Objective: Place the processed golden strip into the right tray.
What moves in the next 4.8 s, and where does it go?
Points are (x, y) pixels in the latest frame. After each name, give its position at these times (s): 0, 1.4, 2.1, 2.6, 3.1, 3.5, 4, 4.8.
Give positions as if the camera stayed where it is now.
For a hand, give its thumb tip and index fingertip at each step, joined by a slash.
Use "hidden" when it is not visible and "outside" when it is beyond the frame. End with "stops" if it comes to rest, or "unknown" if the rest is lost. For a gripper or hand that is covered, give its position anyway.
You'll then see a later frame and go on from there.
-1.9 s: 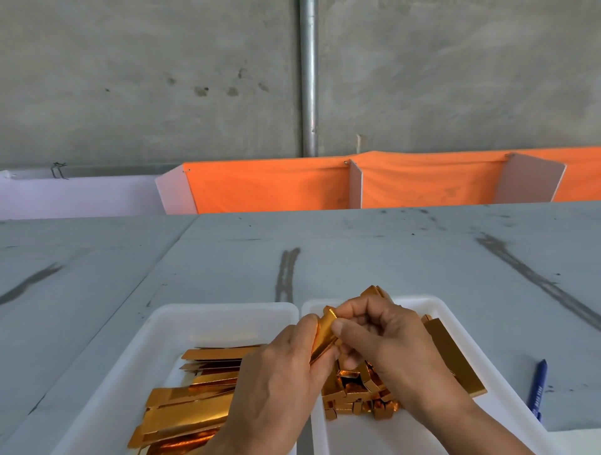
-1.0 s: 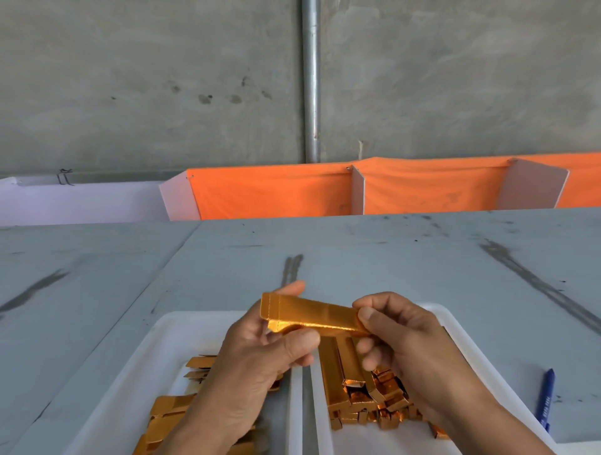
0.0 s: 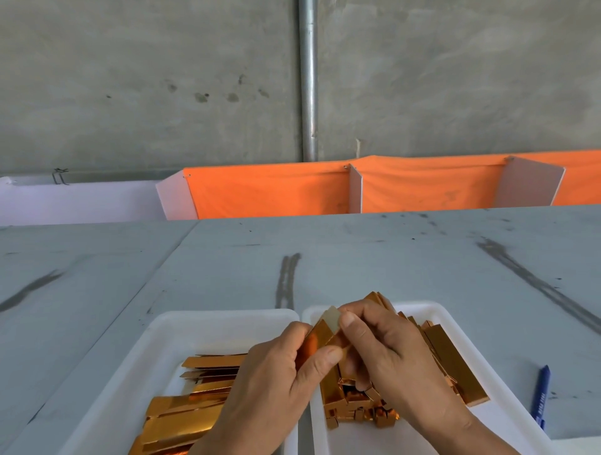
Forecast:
golden strip: (320, 336) (327, 351) (325, 352) (315, 343) (310, 342) (323, 342) (325, 349) (330, 352)
left hand: (340, 353)/(319, 349) (355, 378)/(325, 358) (354, 383)/(324, 352) (339, 363)/(316, 346) (334, 355)/(310, 347) (346, 361)/(319, 358) (352, 372)/(327, 351) (361, 376)/(336, 352)
right hand: (346, 313)/(330, 327) (346, 315)/(351, 353) (337, 329)/(330, 334) (327, 332)/(314, 335) (325, 340)/(304, 323) (362, 306)/(342, 305) (333, 322)/(328, 330) (334, 328)/(330, 334)

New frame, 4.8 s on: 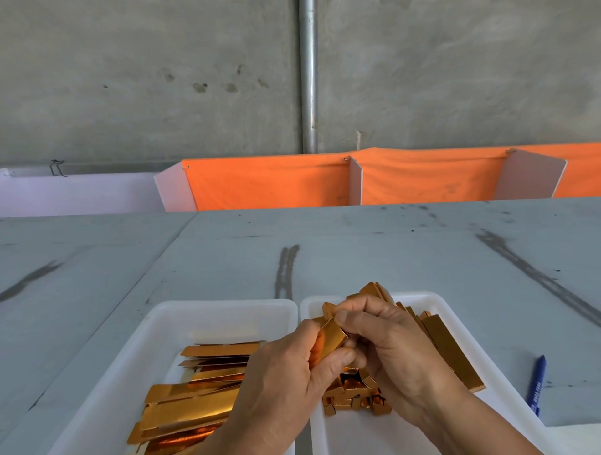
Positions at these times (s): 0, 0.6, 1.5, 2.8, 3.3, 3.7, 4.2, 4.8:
golden strip: (327, 341) (325, 341) (319, 335) (320, 339) (321, 328) (325, 320) hidden hidden
left hand: (357, 363)/(333, 340) (353, 360)/(328, 345) (347, 352)/(322, 342) (353, 355)/(325, 336) (332, 337)/(331, 300) (324, 326)/(324, 285) (228, 350)/(242, 318) (253, 353)/(259, 337)
right hand: (331, 317)/(328, 322) (328, 322)/(329, 322) (335, 318)/(326, 315) (327, 315)/(323, 316) (350, 295)/(340, 297) (338, 309)/(334, 287) (437, 291)/(426, 271) (335, 322)/(320, 320)

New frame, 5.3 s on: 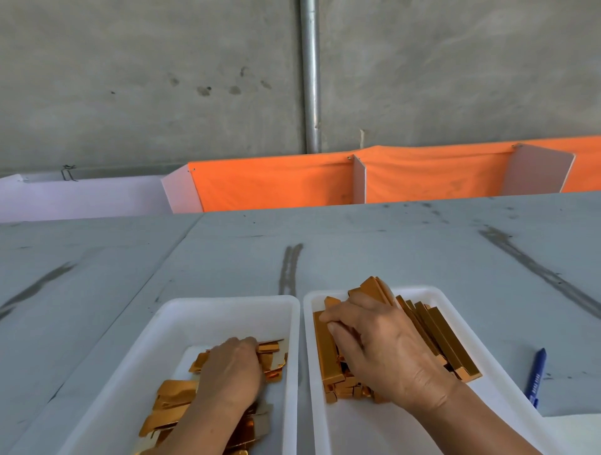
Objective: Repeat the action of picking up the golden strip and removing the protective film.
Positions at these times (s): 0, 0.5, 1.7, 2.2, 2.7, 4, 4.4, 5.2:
golden strip: hidden (264, 347) (311, 315) (323, 326) (327, 326) (315, 316) (320, 315) (310, 314)
left hand: (257, 348)/(261, 335) (254, 329)/(256, 324) (330, 328)/(316, 327) (344, 338)/(337, 305) (341, 345)/(337, 302) (337, 332)/(313, 322) (341, 336)/(314, 322) (327, 330)/(307, 326)
right hand: (330, 321)/(318, 321) (332, 321)/(317, 321) (332, 308)/(326, 304) (327, 306)/(330, 326) (336, 305)/(333, 308) (332, 307)/(328, 292) (340, 301)/(326, 276) (320, 319)/(308, 293)

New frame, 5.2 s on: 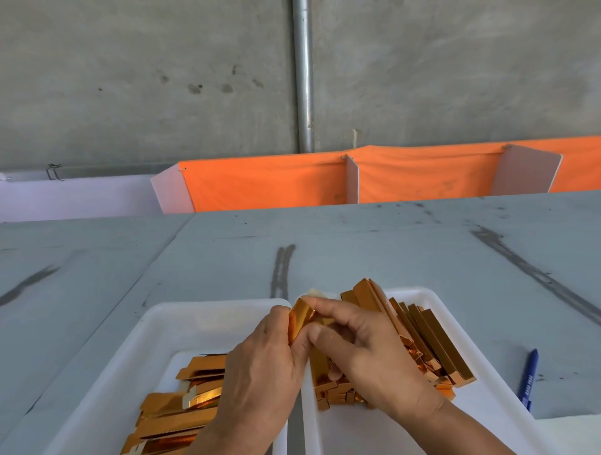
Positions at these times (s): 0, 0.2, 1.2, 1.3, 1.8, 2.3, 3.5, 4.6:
golden strip: (300, 320) (306, 319) (324, 333) (322, 333) (316, 330) (322, 333) (320, 332) (320, 337)
left hand: (318, 337)/(298, 331) (323, 337)/(304, 331) (345, 361)/(323, 336) (342, 356)/(320, 339) (340, 349)/(314, 346) (347, 357)/(320, 341) (340, 339)/(316, 332) (341, 358)/(320, 327)
right hand: (312, 325)/(298, 297) (339, 293)/(325, 278) (325, 309)/(319, 317) (324, 309)/(320, 313) (325, 309)/(322, 310) (328, 306)/(329, 314) (331, 314)/(328, 317) (324, 316)/(321, 312)

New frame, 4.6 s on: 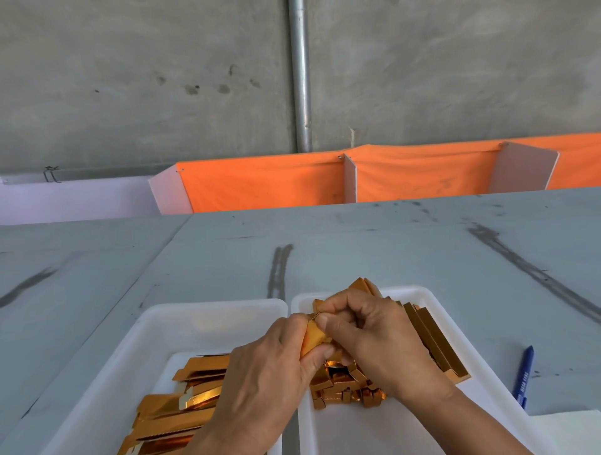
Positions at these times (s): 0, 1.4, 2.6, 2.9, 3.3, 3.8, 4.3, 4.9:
left hand: (334, 357)/(315, 326) (340, 358)/(318, 312) (337, 354)/(323, 323) (343, 362)/(332, 330) (340, 355)/(331, 325) (341, 373)/(327, 319) (332, 358)/(322, 303) (342, 355)/(329, 300)
right hand: (319, 316)/(315, 312) (320, 312)/(320, 325) (319, 316)/(314, 318) (319, 325)/(320, 328) (328, 311)/(316, 314) (323, 324)/(321, 319) (338, 295)/(323, 306) (322, 311)/(323, 316)

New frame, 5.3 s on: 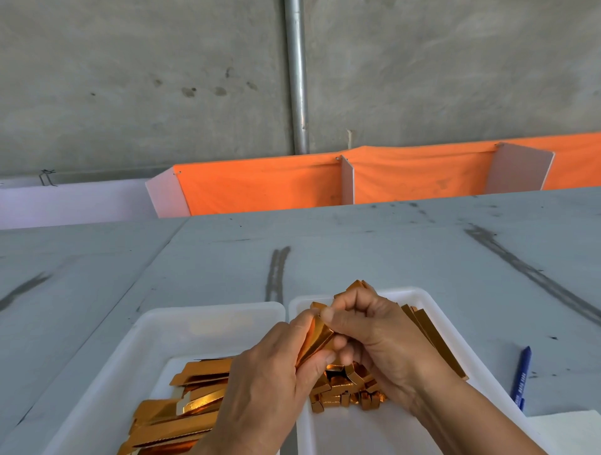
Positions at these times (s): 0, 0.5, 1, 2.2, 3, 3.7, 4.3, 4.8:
golden strip: (315, 340) (311, 339) (302, 332) (302, 330) (311, 333) (318, 321) (339, 334) (422, 300)
left hand: (338, 358)/(326, 301) (336, 359)/(326, 304) (325, 345)/(306, 296) (325, 343)/(305, 285) (335, 342)/(318, 290) (333, 324)/(327, 284) (308, 306)/(312, 294) (327, 305)/(313, 284)
right hand: (317, 316)/(321, 318) (319, 316)/(316, 319) (316, 314)/(306, 307) (321, 310)/(313, 306) (331, 300)/(327, 307) (326, 299)/(322, 285) (338, 363)/(360, 313) (423, 301)/(425, 295)

